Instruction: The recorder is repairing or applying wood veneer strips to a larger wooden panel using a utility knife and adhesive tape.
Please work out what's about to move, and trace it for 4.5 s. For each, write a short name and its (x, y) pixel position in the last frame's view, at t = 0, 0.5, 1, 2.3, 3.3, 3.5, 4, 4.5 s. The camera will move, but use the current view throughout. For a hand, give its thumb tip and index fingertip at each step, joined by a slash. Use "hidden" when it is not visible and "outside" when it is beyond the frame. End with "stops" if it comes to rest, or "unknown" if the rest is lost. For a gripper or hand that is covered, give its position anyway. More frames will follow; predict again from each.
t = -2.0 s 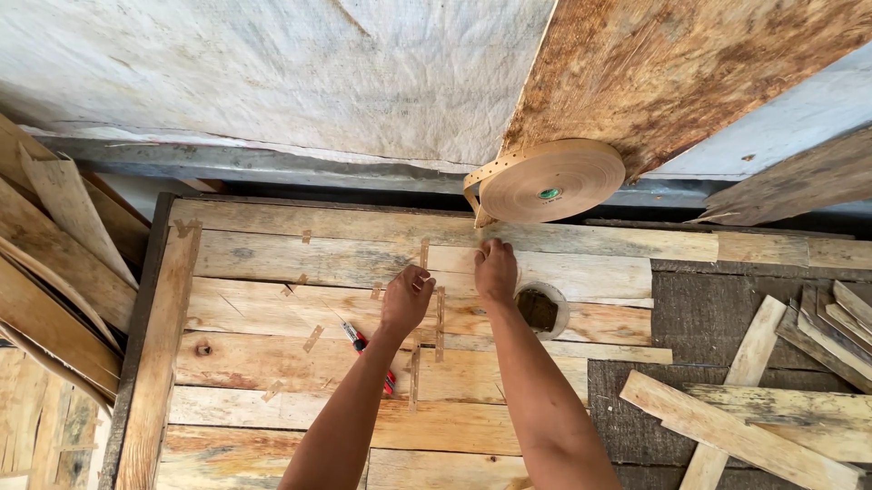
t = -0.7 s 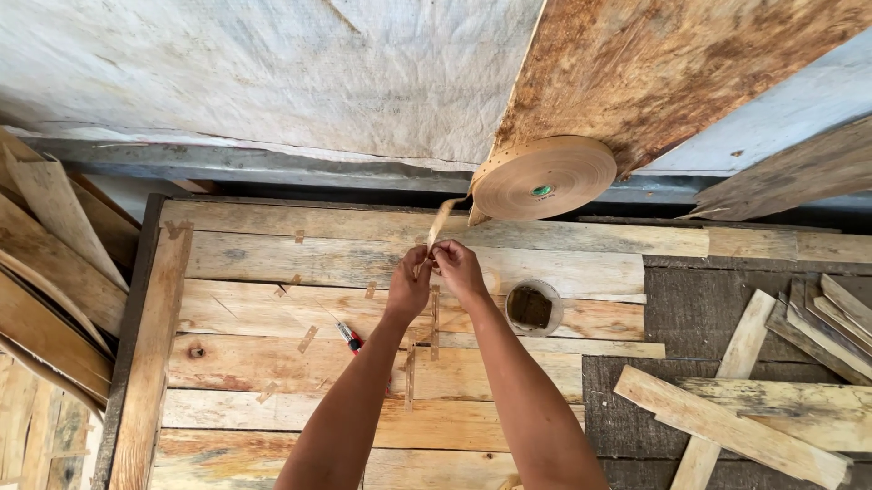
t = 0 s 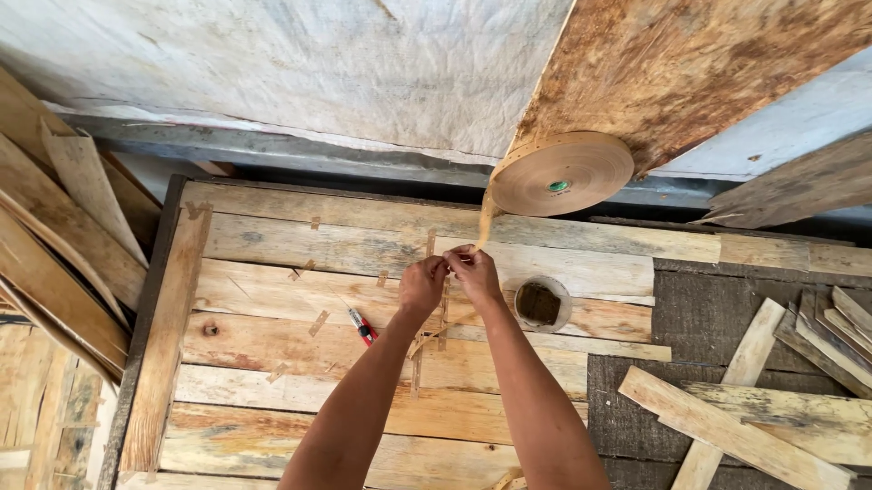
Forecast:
large roll of brown paper tape: (560, 180) (559, 176) (565, 161) stops
long strip of brown paper tape: (429, 331) (449, 262) (442, 275) (503, 296) (530, 296) (520, 302) (500, 306) (486, 311)
left hand: (445, 264)/(445, 263) (447, 264)/(453, 260) (445, 273)/(438, 251) (483, 303)/(484, 308) (527, 299)/(518, 310) (515, 308)/(506, 318) (483, 318)/(479, 329) (471, 323)/(471, 328)
right hand: (446, 254)/(446, 256) (454, 250)/(452, 252) (466, 248)/(459, 246) (538, 285)/(550, 278) (536, 286)/(573, 286) (539, 282)/(574, 285) (574, 275)/(578, 275) (519, 285)/(524, 286)

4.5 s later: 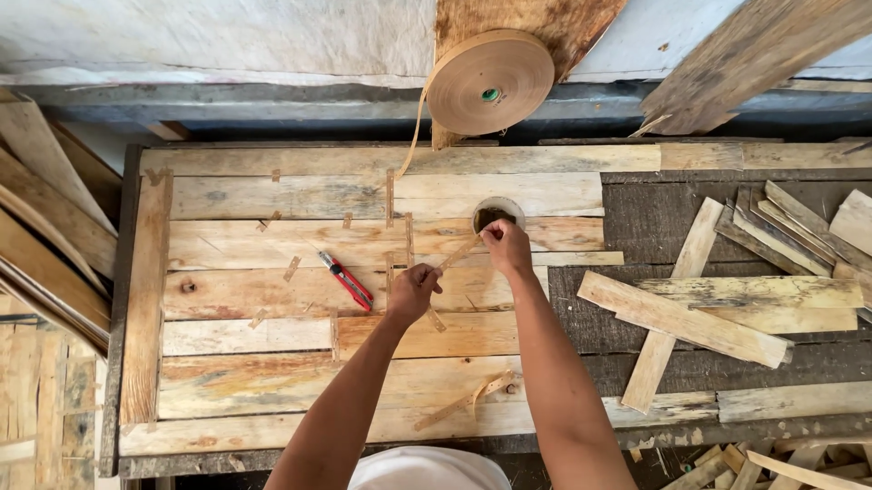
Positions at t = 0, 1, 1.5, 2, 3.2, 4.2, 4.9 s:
long strip of brown paper tape: (452, 260) (318, 286) (252, 271) (254, 267) (257, 249) (262, 244) (265, 246)
left hand: (438, 271)/(439, 278) (310, 305)/(312, 307) (238, 280)/(238, 276) (250, 256)/(253, 229) stops
right hand: (481, 232)/(487, 232) (326, 245)/(333, 242) (260, 243)/(265, 240) (263, 240)/(264, 235) (260, 220)/(264, 222) (264, 214)/(278, 214) (266, 224)/(279, 216)

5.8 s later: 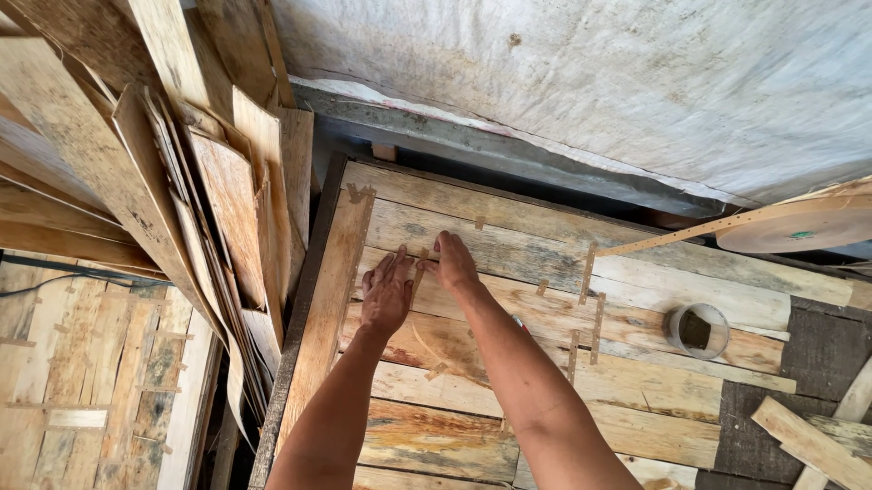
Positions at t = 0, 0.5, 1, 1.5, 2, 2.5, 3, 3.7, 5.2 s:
long strip of brown paper tape: (416, 283) (417, 286) (418, 285) (422, 283) (422, 284) (422, 283) (420, 340) (439, 367) (411, 262)
left hand: (408, 283)/(409, 258) (411, 282)/(411, 271) (412, 285)/(411, 274) (414, 284)/(414, 274) (413, 285)/(413, 275) (414, 284)/(413, 274) (418, 289)/(406, 284) (431, 285)/(424, 290) (407, 267)/(407, 265)
right hand: (441, 234)/(438, 245) (422, 270)/(440, 249) (423, 267)/(439, 252) (420, 255)/(443, 251) (419, 248)/(441, 254) (421, 260)/(444, 253) (419, 267)/(442, 249) (415, 270)/(440, 247) (426, 252)/(442, 249)

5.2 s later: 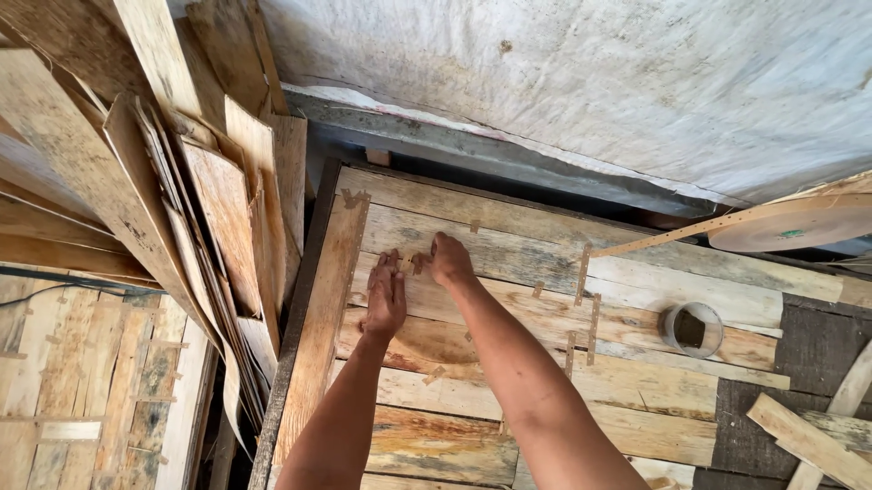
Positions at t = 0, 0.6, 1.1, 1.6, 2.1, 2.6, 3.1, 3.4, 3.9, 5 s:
long strip of brown paper tape: (403, 267) (401, 267) (402, 267) (402, 269) (402, 265) (399, 263) (390, 300) (420, 332) (460, 351) (478, 341)
left hand: (399, 273)/(399, 270) (396, 274)/(395, 268) (395, 273)/(396, 271) (395, 274)/(394, 263) (396, 274)/(396, 260) (392, 272)/(392, 268) (393, 313)/(392, 314) (416, 337)/(417, 339) (448, 364)/(445, 359) (473, 351)/(469, 354)
right hand: (418, 257)/(434, 253) (408, 252)/(432, 252) (409, 252)/(429, 255) (415, 260)/(432, 254) (407, 273)/(430, 250) (407, 279)/(427, 254) (423, 281)/(432, 259) (428, 320)/(424, 321) (461, 348)/(462, 350) (495, 331)/(494, 327)

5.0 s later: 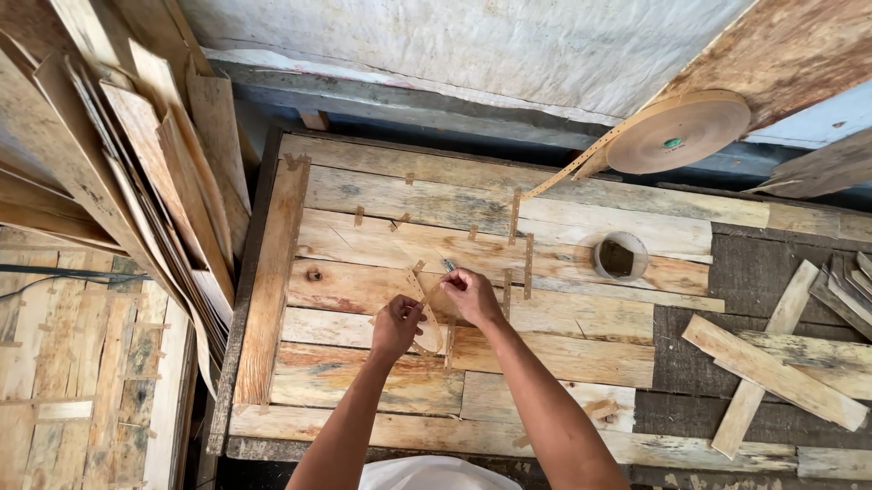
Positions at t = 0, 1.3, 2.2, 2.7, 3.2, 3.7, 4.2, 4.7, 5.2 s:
long strip of brown paper tape: (426, 297) (429, 243) (429, 242) (430, 242) (428, 245) (426, 247) (372, 283) (376, 275) (371, 283)
left hand: (421, 305)/(419, 310) (425, 253)/(423, 252) (424, 251)/(423, 250) (426, 249)/(422, 250) (423, 250)/(419, 250) (426, 251)/(421, 251) (429, 252)/(426, 245) (429, 253)/(427, 248) (428, 251)/(424, 252)
right hand: (442, 286)/(442, 284) (432, 225)/(436, 224) (433, 222)/(445, 220) (432, 227)/(448, 220) (432, 236)/(448, 225) (424, 241)/(444, 224) (423, 241)/(446, 221) (426, 242)/(451, 217) (426, 241)/(446, 226)

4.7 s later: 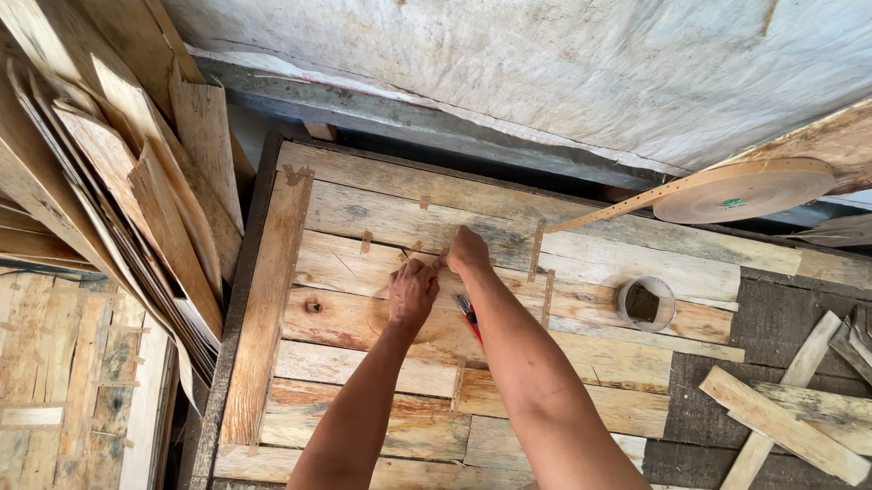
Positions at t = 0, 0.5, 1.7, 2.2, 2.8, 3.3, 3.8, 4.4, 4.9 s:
long strip of brown paper tape: (375, 302) (369, 311) (365, 314) (334, 369) stops
left hand: (435, 282)/(433, 276) (435, 279)/(429, 280) (442, 298)/(438, 291) (490, 336)/(491, 328) (445, 324)/(442, 320) (405, 302)/(403, 293) stops
right hand: (432, 267)/(461, 238) (432, 265)/(455, 248) (473, 283)/(476, 266) (588, 312)/(610, 299) (564, 309)/(582, 292) (436, 287)/(438, 266) (410, 274)/(425, 247) (416, 265)/(426, 246) (417, 271)/(422, 247)

